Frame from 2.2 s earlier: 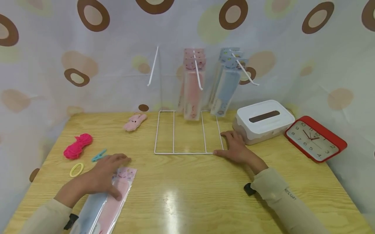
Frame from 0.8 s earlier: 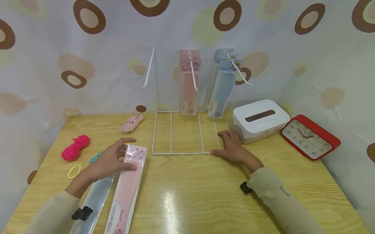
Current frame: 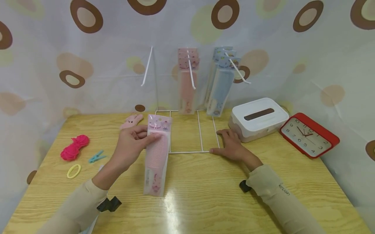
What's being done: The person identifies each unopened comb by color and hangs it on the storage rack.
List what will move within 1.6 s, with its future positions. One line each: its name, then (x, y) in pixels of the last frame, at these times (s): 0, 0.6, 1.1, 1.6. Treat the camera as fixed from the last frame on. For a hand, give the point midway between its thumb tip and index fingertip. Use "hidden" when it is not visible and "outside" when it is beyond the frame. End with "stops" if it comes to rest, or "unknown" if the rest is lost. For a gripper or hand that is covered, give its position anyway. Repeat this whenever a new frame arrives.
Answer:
pink comb in clear packaging: (156, 155) (189, 131) (191, 124) (186, 103)
left hand: (165, 132) (196, 109) (196, 101) (193, 85)

